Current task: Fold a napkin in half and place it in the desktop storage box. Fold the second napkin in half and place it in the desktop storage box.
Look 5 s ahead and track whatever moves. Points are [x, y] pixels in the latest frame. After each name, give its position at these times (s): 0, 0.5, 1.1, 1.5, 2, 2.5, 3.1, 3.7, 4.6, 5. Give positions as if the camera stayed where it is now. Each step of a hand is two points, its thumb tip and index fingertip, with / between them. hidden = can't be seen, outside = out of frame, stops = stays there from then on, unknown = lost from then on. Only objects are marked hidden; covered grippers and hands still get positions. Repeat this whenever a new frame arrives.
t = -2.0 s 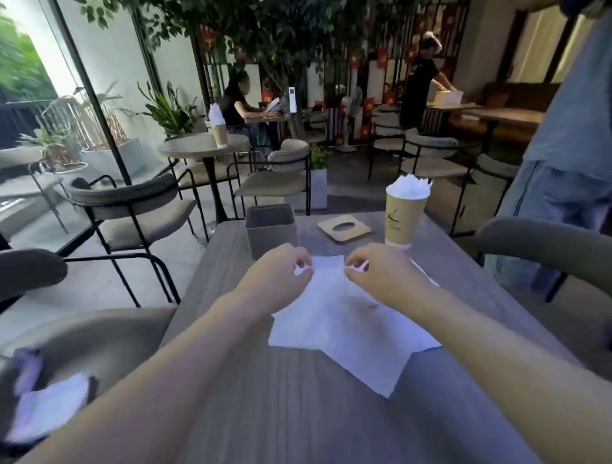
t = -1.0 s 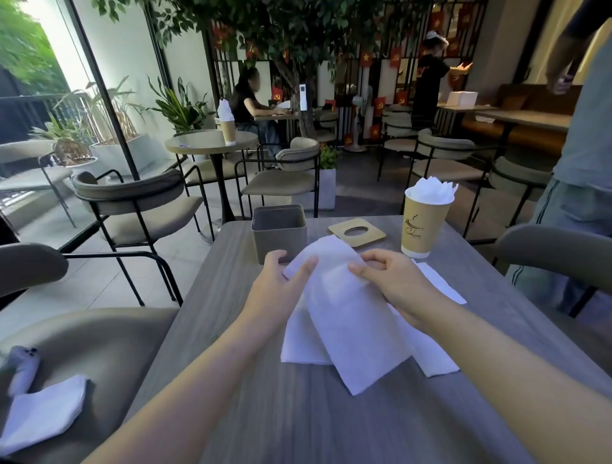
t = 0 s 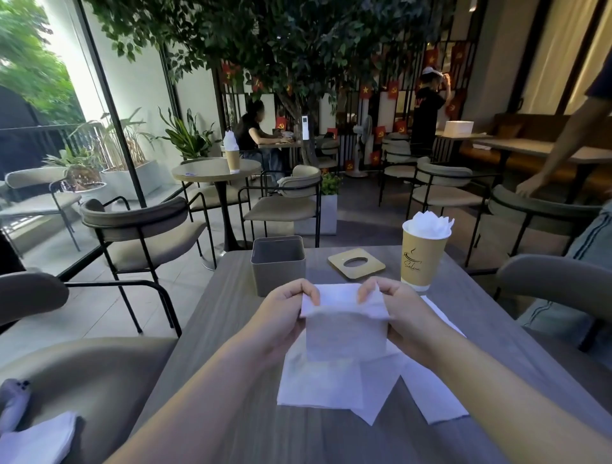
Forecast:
white paper napkin: [345, 319] [324, 310] [281, 243] [272, 252] [284, 255] [297, 258] stops
white paper napkin: [318, 381] [318, 381] [318, 381] [318, 381] [318, 381] [318, 381] [328, 357] [326, 338] [323, 317] [328, 305]
left hand: [310, 309]/[320, 309] [281, 292]/[298, 298] [261, 242]/[269, 244] [274, 248]/[255, 272] [276, 242]/[267, 261] [320, 296]/[318, 304] [316, 328]/[321, 334] [314, 303]/[318, 308] [311, 291]/[319, 289] [301, 294]/[314, 294]
right hand: [355, 300]/[355, 305] [340, 305]/[331, 303] [301, 238]/[293, 239] [291, 244]/[300, 266] [285, 243]/[287, 252] [340, 286]/[342, 294] [345, 323]/[342, 328] [330, 294]/[354, 321] [339, 287]/[328, 283] [348, 286]/[334, 289]

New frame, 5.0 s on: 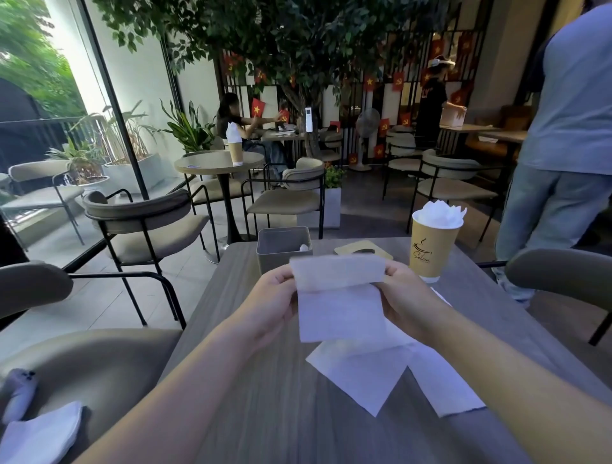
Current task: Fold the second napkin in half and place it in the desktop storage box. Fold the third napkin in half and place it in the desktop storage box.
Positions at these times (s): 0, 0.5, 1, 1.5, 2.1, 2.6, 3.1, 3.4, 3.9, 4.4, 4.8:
white paper napkin: [339, 295] [331, 284] [300, 239] [289, 246] [291, 247] [298, 244] stops
white paper napkin: [382, 340] [382, 340] [382, 340] [382, 340] [382, 340] [382, 340] [382, 340] [374, 328] [370, 317] [363, 302] [385, 306]
left hand: [309, 284]/[323, 285] [307, 262]/[313, 262] [277, 234]/[286, 225] [275, 237]/[281, 243] [275, 239]/[272, 248] [281, 235]/[274, 253] [345, 296]/[341, 302] [347, 314]/[349, 316] [343, 289]/[348, 295] [330, 269]/[340, 269] [363, 295]/[369, 295]
right hand: [357, 277]/[344, 279] [344, 281]/[341, 279] [318, 233]/[309, 222] [298, 239]/[289, 237] [293, 239]/[301, 254] [301, 229]/[302, 234] [374, 295]/[375, 299] [381, 310]/[378, 316] [393, 290]/[390, 304] [385, 287]/[401, 341] [396, 301]/[397, 305]

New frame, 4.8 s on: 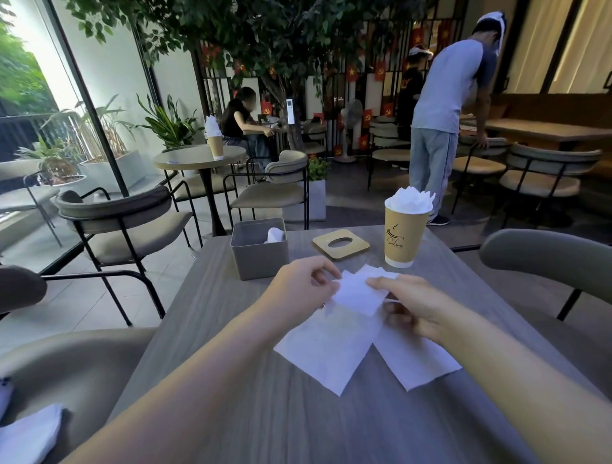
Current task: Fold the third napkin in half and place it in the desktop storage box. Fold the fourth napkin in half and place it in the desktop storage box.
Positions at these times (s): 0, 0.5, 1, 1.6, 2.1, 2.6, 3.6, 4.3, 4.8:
white paper napkin: [359, 292] [372, 291] [336, 296] [298, 291] [271, 250] [260, 229] [259, 238] stops
white paper napkin: [332, 342] [332, 342] [332, 342] [332, 342] [332, 342] [332, 342] [332, 342] [341, 333] [334, 318]
left hand: [334, 281]/[340, 281] [347, 259]/[353, 271] [316, 264]/[316, 268] [253, 270]/[272, 278] [246, 252]/[254, 249] [243, 228]/[240, 244] [250, 219]/[243, 236] [328, 302]/[331, 305] [311, 282]/[316, 285]
right hand: [368, 286]/[369, 290] [379, 265]/[366, 268] [352, 270]/[343, 273] [332, 267]/[317, 278] [290, 246]/[281, 244] [279, 230]/[268, 235] [271, 220]/[271, 226] [366, 301]/[366, 308] [348, 267]/[376, 297]

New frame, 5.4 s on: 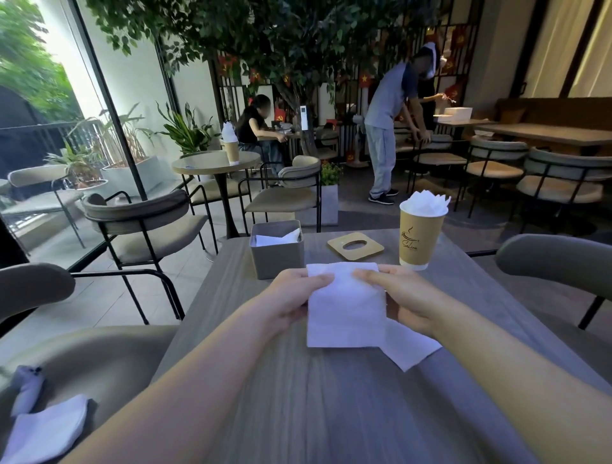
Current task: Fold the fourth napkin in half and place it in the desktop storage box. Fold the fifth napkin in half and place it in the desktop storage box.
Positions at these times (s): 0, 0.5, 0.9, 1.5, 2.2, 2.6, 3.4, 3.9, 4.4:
white paper napkin: [346, 304] [334, 286] [321, 287] [283, 237] [276, 235] stops
white paper napkin: [407, 342] [407, 342] [407, 342] [407, 342] [407, 342] [407, 342] [407, 342] [378, 325] [361, 308]
left hand: [332, 278]/[336, 282] [318, 278]/[325, 278] [277, 275]/[298, 280] [264, 237]/[265, 238] [270, 226]/[254, 254] [263, 227]/[266, 232] [330, 270]/[325, 277] [348, 298]/[353, 302] [325, 265]/[313, 267]
right hand: [356, 277]/[349, 277] [364, 274]/[349, 276] [340, 276]/[333, 283] [301, 235]/[295, 236] [284, 229]/[296, 248] [295, 231]/[296, 235] [360, 262]/[367, 271] [379, 283]/[385, 288] [355, 277]/[353, 283]

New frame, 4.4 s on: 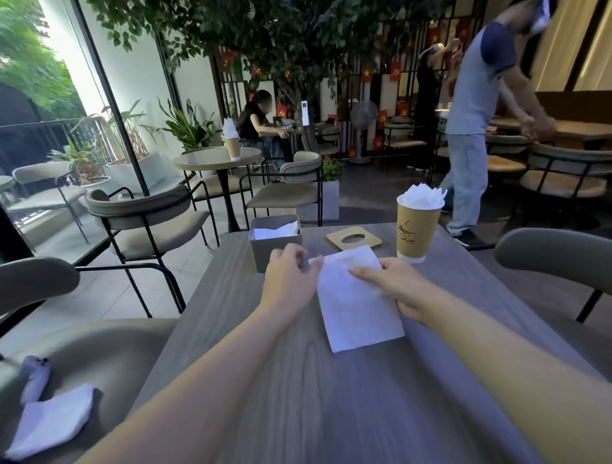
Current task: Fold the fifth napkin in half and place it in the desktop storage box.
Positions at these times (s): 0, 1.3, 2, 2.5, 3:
white paper napkin: [356, 298] [314, 271] [276, 218] [278, 229] [277, 231]
left hand: [322, 257]/[310, 259] [275, 257]/[295, 257] [249, 214]/[261, 217] [267, 218]/[262, 240] [266, 219]/[264, 232]
right hand: [351, 269]/[349, 275] [334, 266]/[322, 268] [296, 215]/[289, 217] [284, 225]/[295, 239] [277, 219]/[283, 226]

